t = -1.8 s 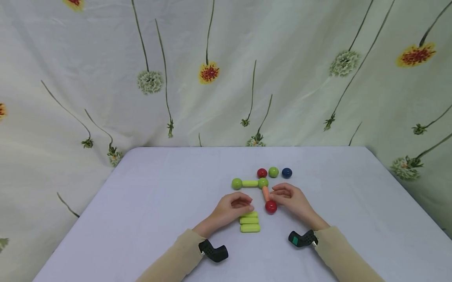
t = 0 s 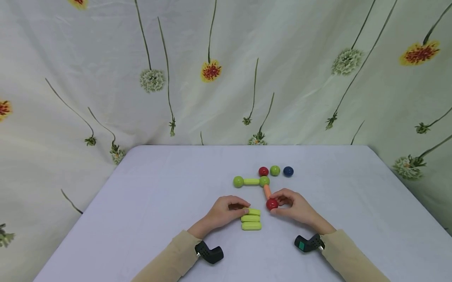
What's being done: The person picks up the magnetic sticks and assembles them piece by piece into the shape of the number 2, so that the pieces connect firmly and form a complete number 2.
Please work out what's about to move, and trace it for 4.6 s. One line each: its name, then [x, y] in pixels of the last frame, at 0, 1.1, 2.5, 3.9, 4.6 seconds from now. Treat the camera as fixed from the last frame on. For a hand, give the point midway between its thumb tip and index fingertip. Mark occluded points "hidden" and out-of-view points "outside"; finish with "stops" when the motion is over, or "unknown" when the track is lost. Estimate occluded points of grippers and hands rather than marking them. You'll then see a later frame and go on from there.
left hand: [240, 208] [242, 203] [245, 204] [240, 196] [244, 165]

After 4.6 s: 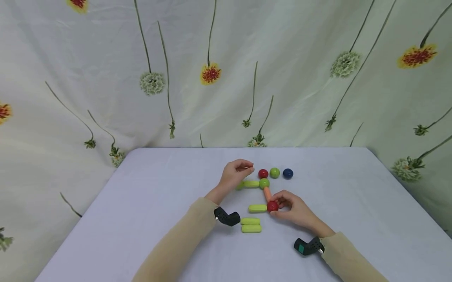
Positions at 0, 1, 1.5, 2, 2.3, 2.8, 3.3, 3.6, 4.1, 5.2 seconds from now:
red magnetic ball: [263, 174] [264, 174] [263, 174] [262, 168] [260, 167] [244, 180] [242, 198] [243, 203] stops
left hand: [244, 167] [256, 169] [256, 170] [253, 165] [250, 164] [234, 178] [233, 195] [233, 200] stops

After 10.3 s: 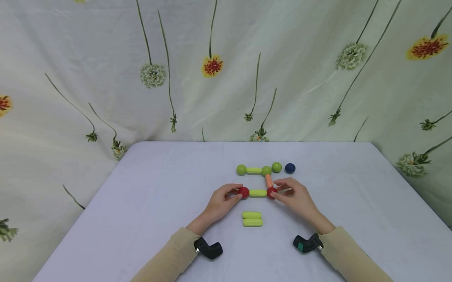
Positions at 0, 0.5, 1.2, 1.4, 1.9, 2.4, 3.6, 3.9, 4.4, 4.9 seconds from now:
right hand: [264, 189] [256, 193] [246, 206] [245, 208] [242, 214] [241, 217] [243, 209] [243, 207] stops

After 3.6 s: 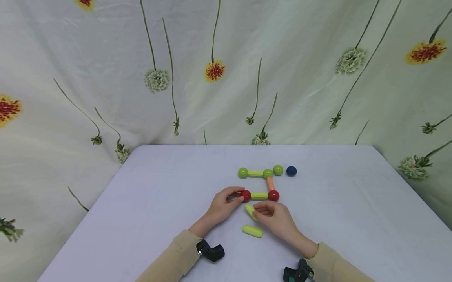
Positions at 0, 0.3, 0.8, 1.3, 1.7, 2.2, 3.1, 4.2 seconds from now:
right hand: [245, 211] [245, 209] [245, 208] [245, 206] [245, 206] [243, 207] [241, 209] [258, 190]

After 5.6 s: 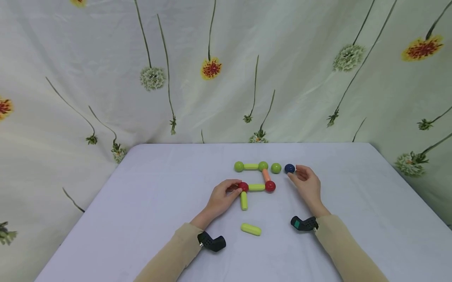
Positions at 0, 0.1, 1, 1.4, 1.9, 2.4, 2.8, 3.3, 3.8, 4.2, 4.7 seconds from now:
dark blue magnetic ball: [290, 168] [289, 168] [288, 171] [289, 172] [282, 175] [272, 179] [263, 190] [257, 202] [255, 208] [253, 211] [251, 213]
right hand: [283, 170] [284, 169] [281, 171] [280, 171] [273, 174] [263, 179] [254, 190] [248, 201] [247, 208] [245, 210] [242, 211]

